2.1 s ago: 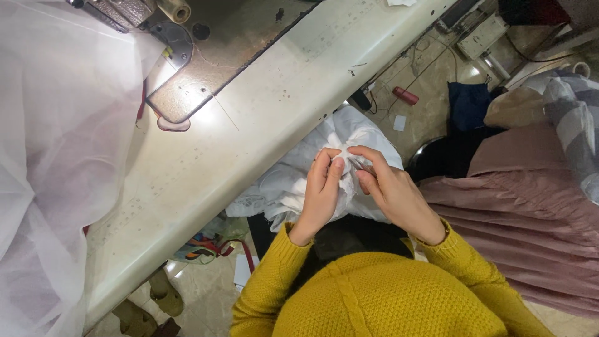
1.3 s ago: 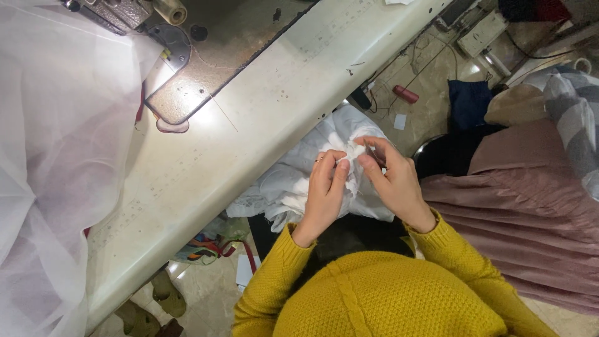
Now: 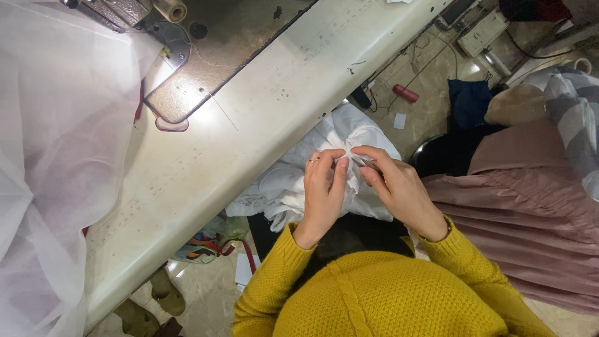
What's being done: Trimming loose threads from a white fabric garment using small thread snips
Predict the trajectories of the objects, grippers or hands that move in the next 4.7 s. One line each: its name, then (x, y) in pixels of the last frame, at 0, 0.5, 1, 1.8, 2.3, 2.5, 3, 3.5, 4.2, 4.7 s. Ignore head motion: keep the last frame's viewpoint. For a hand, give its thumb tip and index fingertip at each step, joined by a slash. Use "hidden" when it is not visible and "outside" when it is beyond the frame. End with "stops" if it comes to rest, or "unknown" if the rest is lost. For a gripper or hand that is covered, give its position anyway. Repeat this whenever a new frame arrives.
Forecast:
white fabric garment: (323, 167) (323, 168) (325, 167) (334, 170) (341, 193) (346, 189) (336, 168) (331, 170) (334, 170) (340, 170)
small metal thread snips: (367, 165) (367, 163) (382, 157) (387, 159) (398, 207) (403, 192) (364, 170) (358, 167) (363, 170) (372, 161)
left hand: (346, 160)/(347, 157) (348, 161)/(350, 161) (349, 161)/(350, 160) (338, 162)/(339, 160) (342, 229)/(343, 227) (342, 179)/(341, 178) (336, 154)/(345, 155) (336, 156)/(345, 156) (341, 156)/(347, 162) (346, 158)/(351, 166)
right hand: (362, 171)/(355, 152) (362, 167)/(356, 155) (365, 155)/(365, 153) (367, 154)/(357, 142) (367, 214)/(365, 203) (375, 188)/(377, 175) (364, 173)/(350, 154) (356, 175)/(348, 154) (350, 162)/(347, 158) (356, 159)/(357, 159)

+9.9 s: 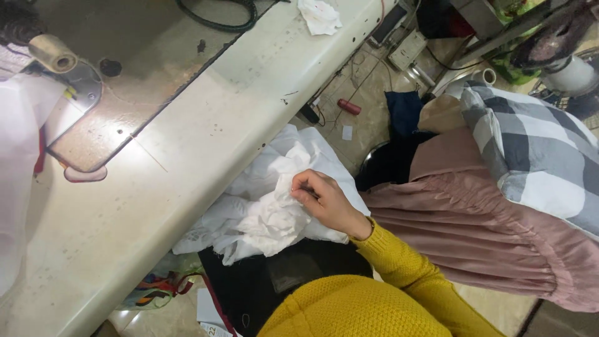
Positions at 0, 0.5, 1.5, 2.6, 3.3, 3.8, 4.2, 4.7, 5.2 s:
white fabric garment: (276, 197) (269, 202) (276, 204) (283, 203) (287, 201) (287, 203) (288, 204) (285, 225) (322, 209)
small metal thread snips: (311, 192) (314, 191) (334, 176) (312, 195) (320, 200) (323, 207) (330, 208) (321, 204) (409, 238)
right hand: (293, 192)/(295, 190) (295, 191)/(295, 190) (319, 177)/(326, 163) (284, 216)/(301, 184) (297, 199)/(302, 197) (300, 201)/(302, 201) (312, 196)/(294, 189) (304, 221)/(290, 212) (377, 233)/(373, 227)

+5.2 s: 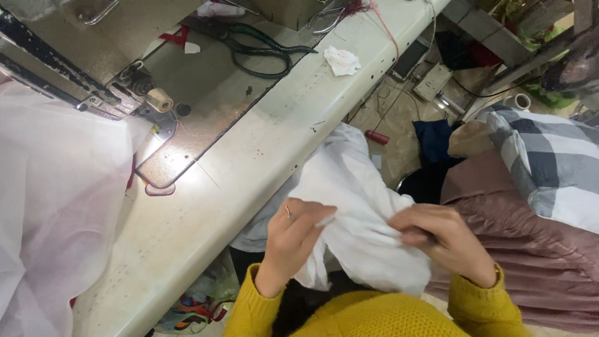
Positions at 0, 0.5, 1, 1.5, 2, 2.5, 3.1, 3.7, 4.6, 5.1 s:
white fabric garment: (344, 211) (334, 213) (318, 219) (326, 219) (323, 218) (325, 219) (327, 214) (313, 208) (309, 212) (306, 213)
small metal thread snips: (426, 239) (372, 227) (351, 245) (335, 223) (328, 229) (368, 215) (363, 215) (352, 235) (344, 207) (346, 197)
left hand: (320, 216)/(332, 210) (321, 213)/(326, 208) (299, 254)/(302, 250) (281, 222)/(287, 218) (291, 232)/(300, 227) (266, 238)/(288, 228) (302, 218)/(309, 212) (307, 215)/(307, 233) (313, 202)/(320, 201) (315, 202)/(322, 208)
right hand: (396, 234)/(392, 231) (348, 222)/(342, 216) (324, 243)/(326, 228) (321, 233)/(310, 224) (316, 240)/(327, 238) (347, 214)/(354, 211) (354, 195)/(337, 192) (338, 216)/(327, 218) (321, 196)/(320, 193) (326, 191)/(330, 192)

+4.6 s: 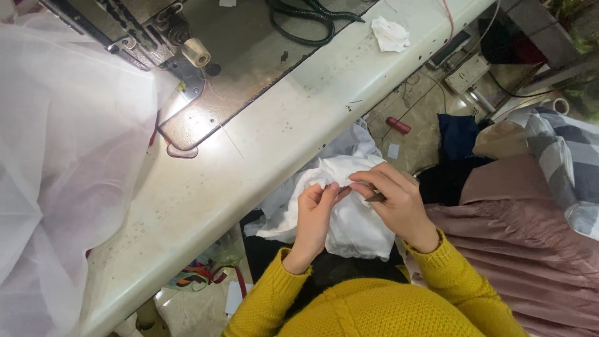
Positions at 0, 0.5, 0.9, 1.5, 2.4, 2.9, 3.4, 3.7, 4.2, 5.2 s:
small metal thread snips: (374, 197) (375, 186) (390, 180) hidden hidden hidden (375, 235) (371, 240) (379, 196) (358, 205)
left hand: (336, 186)/(343, 186) (340, 186)/(346, 194) (340, 187)/(348, 191) (339, 200)/(318, 225) (338, 222)/(340, 237) (338, 208)/(339, 218) (338, 200)/(341, 210) (328, 188)/(332, 195) (329, 189)/(333, 189) (334, 190)/(335, 193)
right hand: (351, 182)/(351, 179) (354, 177)/(358, 179) (378, 167)/(378, 174) (365, 185)/(363, 190) (353, 210)/(350, 200) (355, 224)/(353, 204) (347, 222)/(349, 214) (339, 227)/(338, 226) (348, 194)/(349, 178) (362, 205)/(348, 186)

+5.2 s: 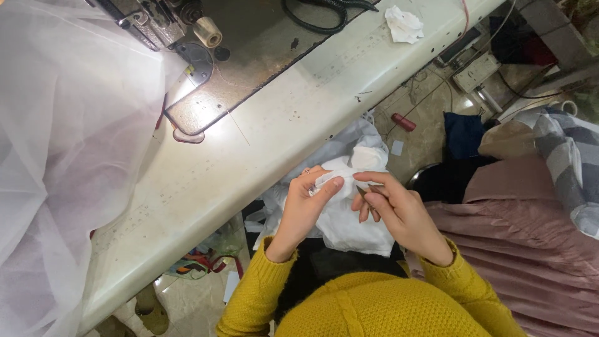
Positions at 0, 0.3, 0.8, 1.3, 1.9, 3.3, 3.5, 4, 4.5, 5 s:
white fabric garment: (337, 187) (335, 188) (335, 187) (343, 189) (347, 186) (341, 191) (345, 187) (349, 187) stops
small metal thread snips: (366, 196) (364, 190) (365, 188) (383, 200) (401, 187) (396, 192) (385, 199) (375, 209) (374, 215) (381, 215)
left hand: (342, 180)/(343, 183) (344, 184)/(347, 180) (347, 185)/(350, 185) (350, 187)/(350, 192) (342, 179)/(346, 186) (338, 180)/(345, 178) (342, 185)/(348, 181) (350, 197)/(354, 192) (343, 191)/(347, 195) (354, 200)/(357, 198)
right hand: (370, 196)/(356, 176) (362, 191)/(354, 175) (365, 189)/(355, 177) (351, 193)/(351, 178) (382, 173)/(386, 176) (364, 183)/(368, 175) (352, 201)/(357, 175) (359, 193)/(357, 193) (355, 200)/(357, 201) (362, 199)/(361, 197)

